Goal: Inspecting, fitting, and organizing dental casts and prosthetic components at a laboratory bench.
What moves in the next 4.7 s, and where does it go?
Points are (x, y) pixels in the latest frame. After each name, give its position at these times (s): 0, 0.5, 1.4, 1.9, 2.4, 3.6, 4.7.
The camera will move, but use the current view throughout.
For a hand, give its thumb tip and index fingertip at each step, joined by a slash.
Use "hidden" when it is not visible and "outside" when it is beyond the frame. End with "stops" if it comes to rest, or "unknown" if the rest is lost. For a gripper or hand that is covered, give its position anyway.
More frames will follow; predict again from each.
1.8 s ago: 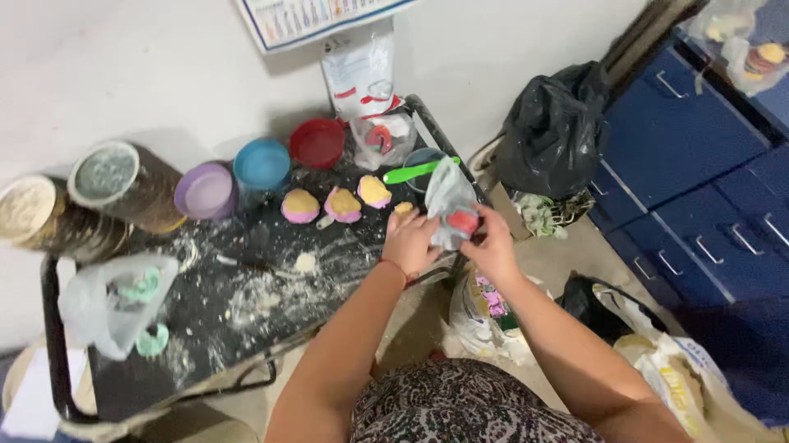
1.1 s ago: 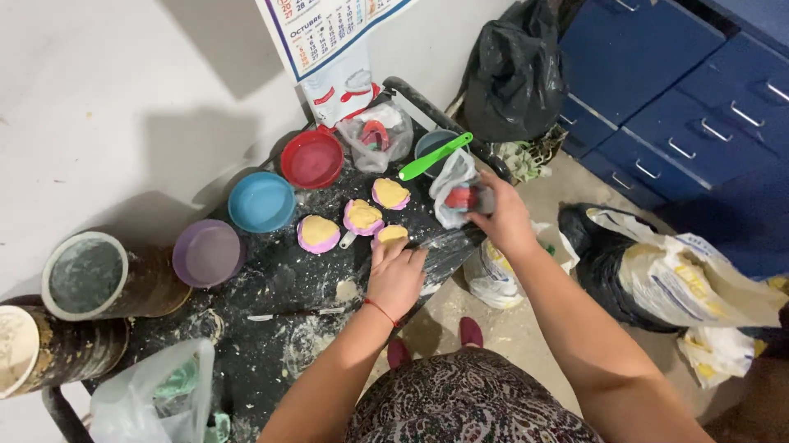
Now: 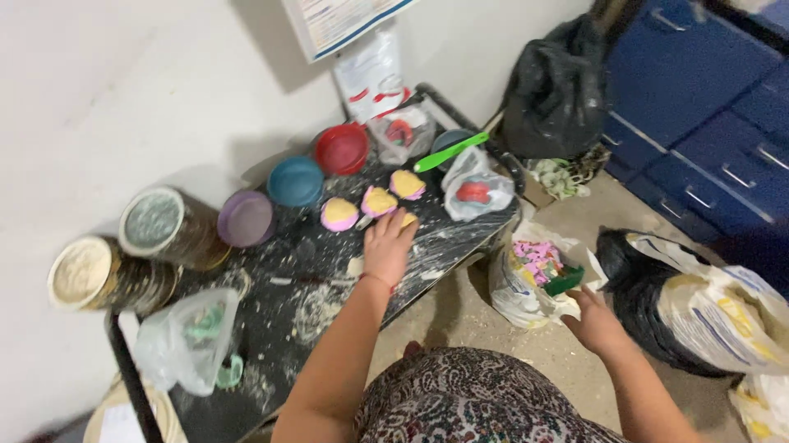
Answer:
clear plastic bag: (476, 188) (476, 188) (476, 188) (476, 188) (457, 189) (353, 201) (353, 201)
gray upper dental cast: hidden hidden hidden hidden hidden (394, 216) (340, 144)
red horseshoe-shaped wax bite rim: (473, 192) (473, 192) (473, 192) (473, 192) (459, 199) (412, 224) (440, 221)
dark pink denture baseplate: hidden hidden hidden hidden hidden (421, 228) (454, 209)
left hand: (408, 240)/(416, 223) (443, 258)/(428, 216) (548, 276)/(553, 195) (370, 232)/(376, 200) (433, 293)/(434, 281) (410, 234)/(393, 204) (345, 146)/(336, 137)
right hand: (563, 316)/(566, 291) (524, 285)/(520, 249) (625, 274)/(579, 196) (595, 221)/(584, 196) (455, 223)/(469, 185) (397, 248)/(405, 205) (458, 219)/(454, 199)

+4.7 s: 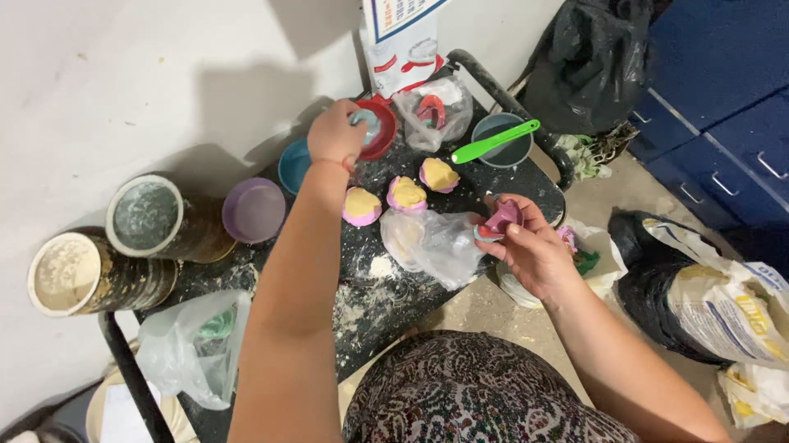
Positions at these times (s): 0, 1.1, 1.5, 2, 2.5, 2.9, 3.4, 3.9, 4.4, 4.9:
clear plastic bag: (434, 244) (434, 244) (434, 244) (434, 244) (434, 244) (457, 255) (508, 260) (516, 237) (529, 224) (524, 219)
gray horseshoe-shaped lower dental cast: (486, 235) (458, 209) (443, 220) (374, 142) (369, 131) stops
red horseshoe-shaped wax bite rim: (489, 230) (461, 208) (452, 220) (516, 179) (531, 242) (532, 259) (505, 273) (502, 247) (499, 222) (493, 222)
dark pink denture baseplate: (505, 215) (504, 215) (514, 217) (526, 220) (522, 211) (521, 227) (475, 246) (492, 231) (512, 223) (504, 225)
left hand: (368, 125)/(358, 113) (443, 219)/(448, 199) (441, 219)/(442, 195) (369, 158)/(368, 142) (367, 147)/(362, 140) (403, 239)/(415, 230) (467, 221)/(466, 212) (458, 239)/(468, 222) (467, 229)/(485, 209) (479, 222)/(479, 211)
right hand: (511, 229)/(504, 202) (506, 207)/(502, 195) (464, 233)/(459, 213) (528, 185)/(518, 186) (527, 210)/(519, 217) (522, 236)/(516, 230) (485, 251)/(484, 256) (490, 239)/(496, 226) (528, 246)/(532, 207) (540, 237)/(540, 205)

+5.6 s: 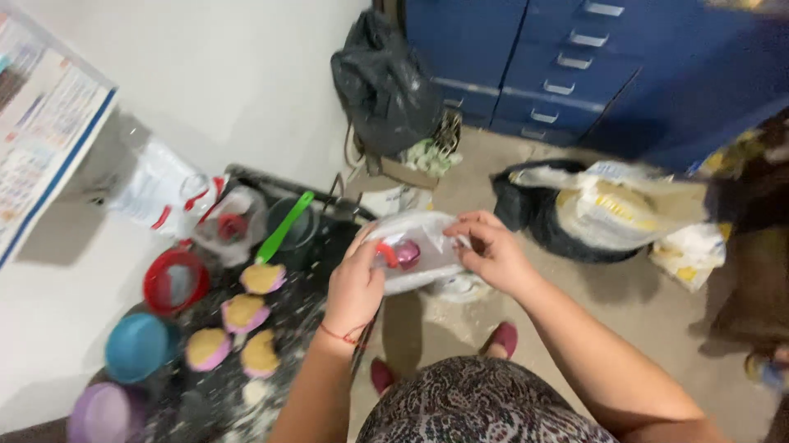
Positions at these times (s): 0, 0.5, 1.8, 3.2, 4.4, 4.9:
clear plastic bag: (413, 251) (481, 212) outside outside hidden hidden
red horseshoe-shaped wax bite rim: (387, 255) (464, 211) outside outside hidden hidden
dark pink denture baseplate: (408, 252) (471, 223) hidden outside hidden hidden
metal articulator with yellow and blue casts: hidden outside outside outside (463, 232) outside
clear plastic bag with paper label: hidden outside outside outside (485, 263) outside
left hand: (375, 271)/(384, 238) (457, 216)/(460, 188) (467, 84)/(423, 80) (479, 23)/(452, 24) (504, 250)/(446, 254) outside
right hand: (460, 253)/(450, 235) (507, 215)/(494, 192) outside outside (470, 191)/(446, 165) outside

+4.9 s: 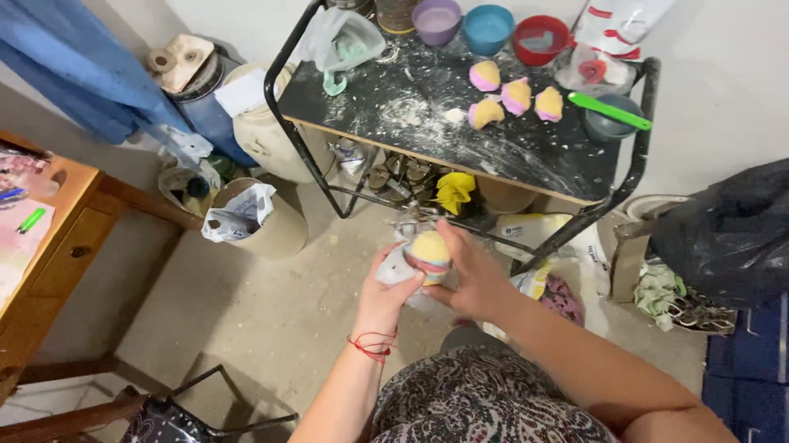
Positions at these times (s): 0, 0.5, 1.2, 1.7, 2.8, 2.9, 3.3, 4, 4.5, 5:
metal articulator with yellow and blue casts: (428, 250) (424, 133) (466, 70) (495, 129) (504, 117) (504, 117) (504, 117) (504, 117) (504, 117) (502, 126)
clear plastic bag with paper label: (399, 267) (384, 171) (406, 73) (410, 107) (427, 84) (427, 89) (425, 77) (431, 63) (424, 66) (424, 66)
lower wax denture with teeth: hidden (428, 141) (468, 91) hidden hidden hidden hidden hidden hidden hidden
upper wax denture with teeth: (427, 265) (430, 133) (470, 85) hidden hidden hidden hidden hidden hidden hidden
left hand: (425, 277)/(402, 246) (403, 187)/(388, 166) (394, 96)/(374, 47) (390, 110)/(386, 104) (411, 91)/(407, 86) (405, 102)/(410, 105) (403, 108)/(420, 73) (417, 124)/(428, 91) (414, 117)/(422, 93) (413, 112)/(421, 92)
right hand: (424, 291)/(441, 223) (425, 169)/(438, 112) (451, 109)/(490, 70) (474, 157)/(513, 141) (424, 122)/(444, 119) (426, 125)/(445, 117) (420, 106)/(422, 104) (423, 87)/(423, 96) (512, 162)/(519, 154) (473, 153)/(516, 143)

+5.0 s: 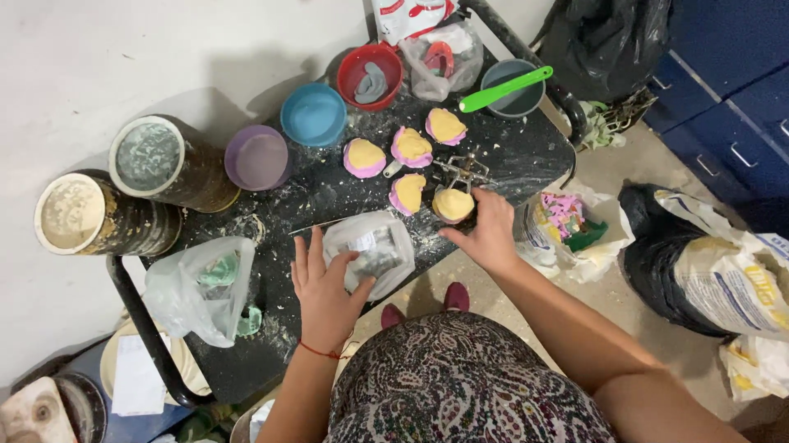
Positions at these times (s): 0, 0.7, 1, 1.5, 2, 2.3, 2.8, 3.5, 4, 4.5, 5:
metal articulator with yellow and blue casts: (455, 201) (473, 205) (464, 210) (400, 209) (355, 220) (303, 205) (306, 220) (335, 221) (310, 213) (313, 225) (357, 231)
lower wax denture with teeth: hidden (478, 216) (457, 224) (412, 240) (365, 249) (380, 234) hidden hidden (376, 245) hidden hidden
upper wax denture with teeth: hidden (474, 208) (473, 207) (395, 170) (361, 181) (290, 168) (264, 182) (325, 197) (403, 236) hidden hidden
left hand: (371, 278)/(355, 255) (453, 239)/(445, 184) (474, 232)/(472, 169) (366, 162)/(399, 145) (344, 177)/(371, 159) (251, 165)/(295, 147) (220, 160)/(280, 167) (283, 195)/(316, 170) (278, 208)/(209, 174) (214, 177)/(282, 170) (284, 194)/(344, 180)
right hand: (444, 235)/(472, 193) (465, 238)/(476, 186) (462, 245)/(468, 186) (422, 265)/(422, 213) (388, 240)/(375, 241) (407, 250)/(398, 245) (373, 249)/(372, 250) (309, 235)/(318, 171) (397, 267)/(399, 232) (389, 250)/(398, 238) (364, 193)/(351, 222)

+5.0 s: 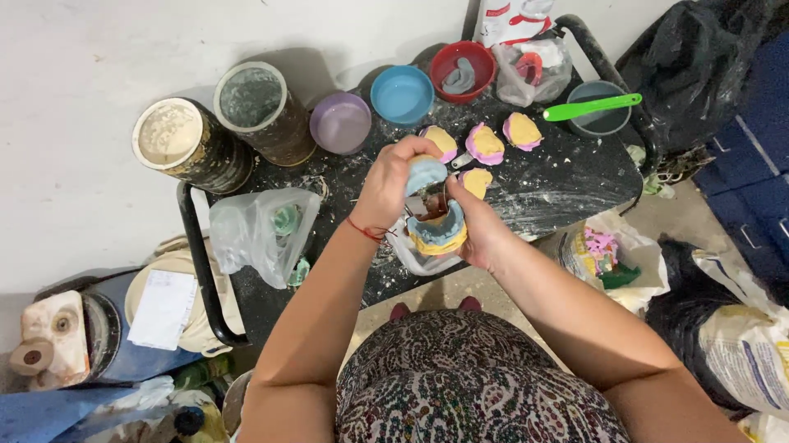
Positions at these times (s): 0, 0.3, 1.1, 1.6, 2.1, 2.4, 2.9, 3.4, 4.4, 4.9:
metal articulator with yellow and blue casts: (432, 208) (442, 220) (464, 226) (428, 87) (398, 100) stops
purple bowl: (340, 122) (340, 122) (340, 122) (340, 122) (340, 122) (340, 122) (341, 127) (349, 119) (363, 93) (361, 95)
left hand: (396, 150)/(442, 154) (443, 198)/(461, 184) (467, 249)/(472, 229) (390, 319)/(393, 299) (354, 332)/(348, 311) (363, 286)/(359, 261) (369, 156)/(348, 148) (361, 149)/(349, 150) (373, 129)/(359, 124) (372, 129)/(357, 124)
right hand: (446, 174)/(424, 200) (454, 173)/(426, 201) (473, 183)/(451, 201) (420, 91)/(435, 56) (391, 114)/(396, 81) (393, 108)/(398, 68) (511, 161)/(514, 130) (535, 198)/(531, 187) (527, 202)/(528, 190) (526, 202)/(528, 190)

